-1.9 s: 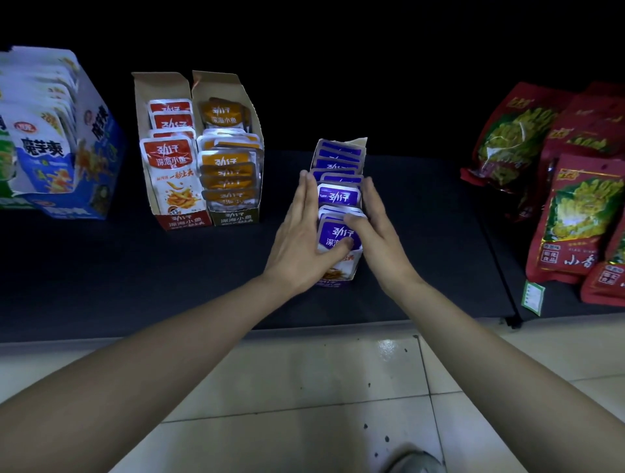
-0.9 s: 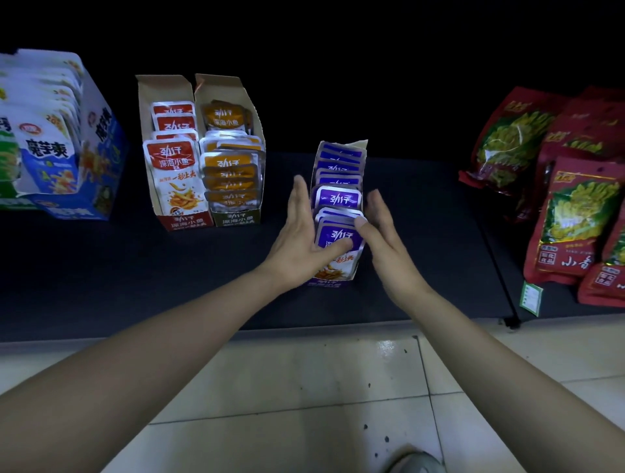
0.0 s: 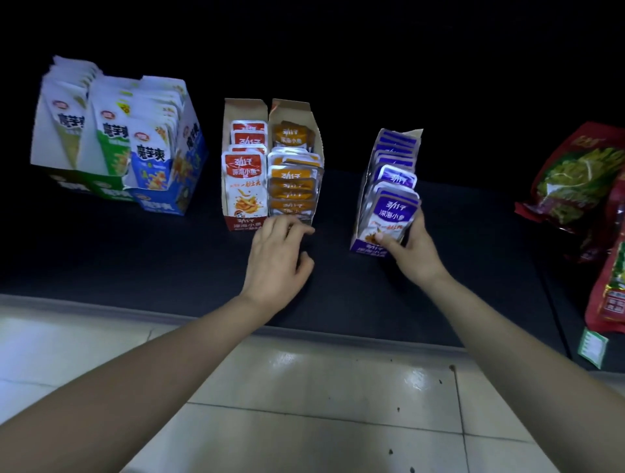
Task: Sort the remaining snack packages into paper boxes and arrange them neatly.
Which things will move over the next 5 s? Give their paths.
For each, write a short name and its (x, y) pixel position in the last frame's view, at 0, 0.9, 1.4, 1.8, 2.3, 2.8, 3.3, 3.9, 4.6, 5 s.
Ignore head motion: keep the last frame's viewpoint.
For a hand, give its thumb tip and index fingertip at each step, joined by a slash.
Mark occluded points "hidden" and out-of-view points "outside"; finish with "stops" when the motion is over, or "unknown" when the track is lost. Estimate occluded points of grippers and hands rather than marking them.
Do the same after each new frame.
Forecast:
paper box of purple snack packets: (388, 194) (367, 179) stops
paper box of orange snack packets: (294, 168) (294, 168) (292, 174) (296, 220) (299, 250) (299, 243) stops
orange and white snack packet: hidden hidden hidden hidden hidden (303, 262) (303, 262) (306, 256) (303, 252) (296, 249)
left hand: (300, 252)/(305, 228) (273, 252)/(279, 223) (267, 239)/(273, 218) (272, 277)/(258, 268) (296, 301)/(281, 236) (305, 304)/(284, 235) (297, 304)/(299, 262) (296, 305)/(297, 270) (298, 303)/(301, 269) (297, 297)/(301, 265)
right hand: (377, 237)/(400, 199) (334, 249)/(330, 221) (309, 238)/(302, 224) (309, 291)/(305, 279) (335, 303)/(339, 286) (315, 309)/(325, 258) (353, 266)/(335, 246) (327, 235)/(326, 229) (326, 228)/(322, 226) (331, 245)/(334, 226)

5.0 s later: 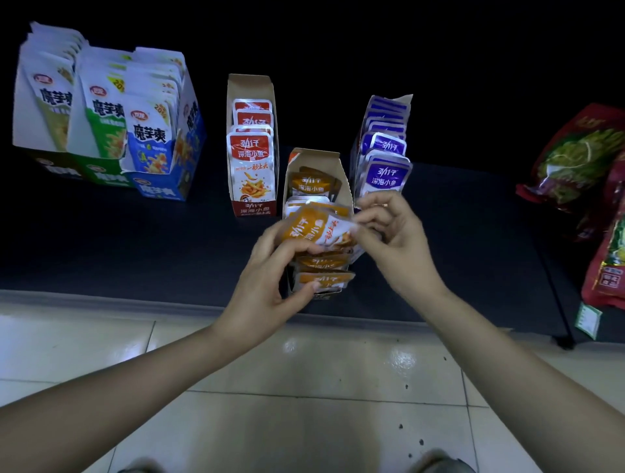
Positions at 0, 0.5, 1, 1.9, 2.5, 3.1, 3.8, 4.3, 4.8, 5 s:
orange and white snack packet: (324, 232) (345, 218) (328, 243) (320, 242) (320, 237) hidden hidden hidden hidden hidden
left hand: (320, 282)/(322, 249) (321, 282)/(321, 252) (321, 288)/(323, 252) (321, 290)/(322, 251) (326, 285)/(311, 225) (330, 293)/(297, 218) (324, 294)/(311, 233) (326, 295)/(308, 211) (338, 299)/(318, 224) (336, 296)/(319, 226)
right hand: (351, 228)/(355, 209) (350, 232)/(352, 221) (345, 256)/(334, 253) (344, 235)/(337, 227) (342, 237)/(335, 225) (335, 264)/(329, 225) (312, 253)/(316, 235) (318, 253)/(324, 224) (318, 261)/(328, 217) (324, 255)/(332, 211)

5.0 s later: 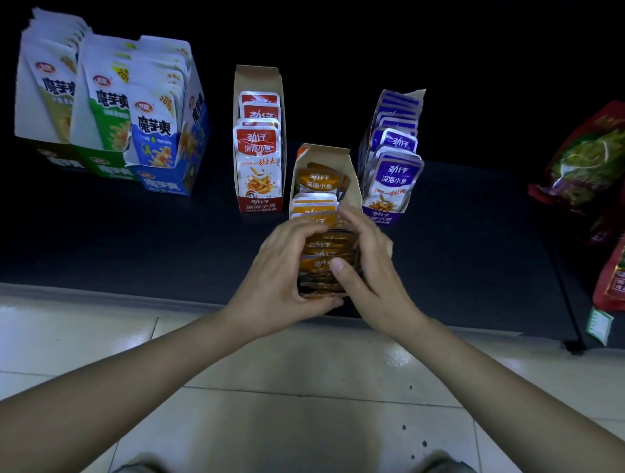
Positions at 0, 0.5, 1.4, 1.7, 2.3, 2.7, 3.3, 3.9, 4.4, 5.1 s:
left hand: (344, 298)/(327, 225) (337, 306)/(323, 234) (340, 312)/(327, 235) (338, 312)/(329, 235) (340, 317)/(317, 205) (343, 286)/(326, 210) (339, 291)/(329, 225) (340, 291)/(328, 225) (343, 281)/(331, 221) (344, 277)/(332, 217)
right hand: (333, 255)/(341, 210) (357, 205)/(344, 189) (331, 225)/(320, 217) (341, 203)/(331, 174) (339, 216)/(327, 213) (341, 223)/(326, 221) (340, 219)/(329, 189) (356, 199)/(350, 194) (358, 221)/(346, 193) (359, 217)/(347, 208)

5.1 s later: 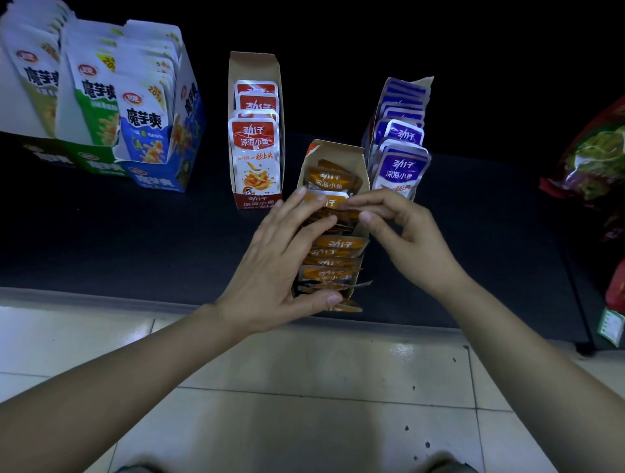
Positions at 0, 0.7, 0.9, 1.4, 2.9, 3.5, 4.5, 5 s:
right hand: (361, 216)/(349, 207) (356, 192)/(345, 169) (360, 183)/(353, 156) (348, 199)/(343, 177) (340, 204)/(334, 195) (338, 205)/(326, 206) (345, 212)/(333, 199) (343, 210)/(329, 198)

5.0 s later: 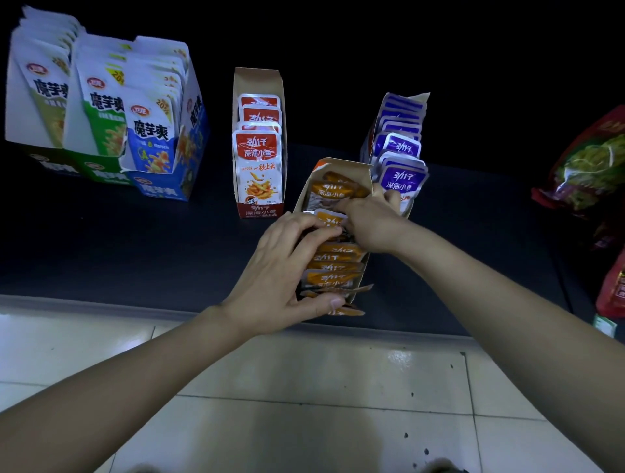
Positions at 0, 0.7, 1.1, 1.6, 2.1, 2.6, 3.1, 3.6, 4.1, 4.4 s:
left hand: (345, 288)/(336, 229) (347, 290)/(342, 230) (351, 290)/(333, 207) (348, 284)/(333, 213) (347, 282)/(333, 214) (356, 272)/(312, 178) (336, 242)/(283, 179) (331, 210)/(295, 164) (331, 218)/(315, 166) (321, 215)/(308, 167)
right hand: (343, 220)/(329, 207) (352, 196)/(348, 188) (351, 224)/(346, 218) (346, 217)/(339, 214) (350, 193)/(355, 172) (348, 186)/(343, 185) (389, 208)/(391, 182) (363, 200)/(385, 161) (339, 215)/(349, 170) (351, 209)/(358, 168)

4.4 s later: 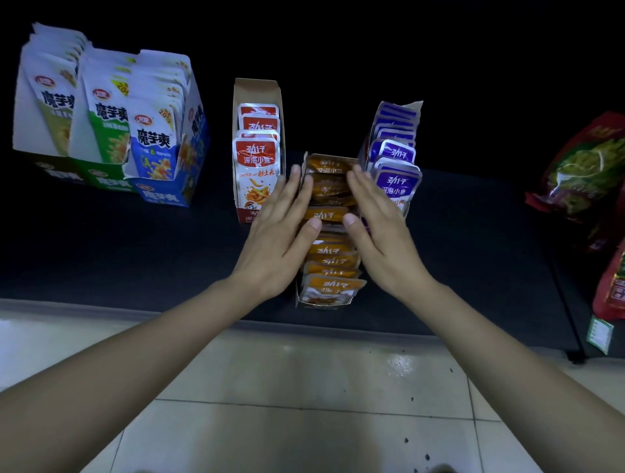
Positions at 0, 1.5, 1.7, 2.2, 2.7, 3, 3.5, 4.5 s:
left hand: (318, 218)/(306, 172) (298, 217)/(297, 192) (295, 222)/(300, 202) (300, 236)/(300, 205) (306, 233)/(297, 197) (316, 228)/(308, 194) (309, 242)/(313, 213) (309, 244)/(314, 215)
right hand: (348, 213)/(354, 173) (358, 216)/(354, 198) (353, 214)/(354, 206) (344, 231)/(343, 224) (344, 226)/(350, 221) (348, 227)/(347, 216) (341, 224)/(335, 217) (341, 213)/(343, 203)

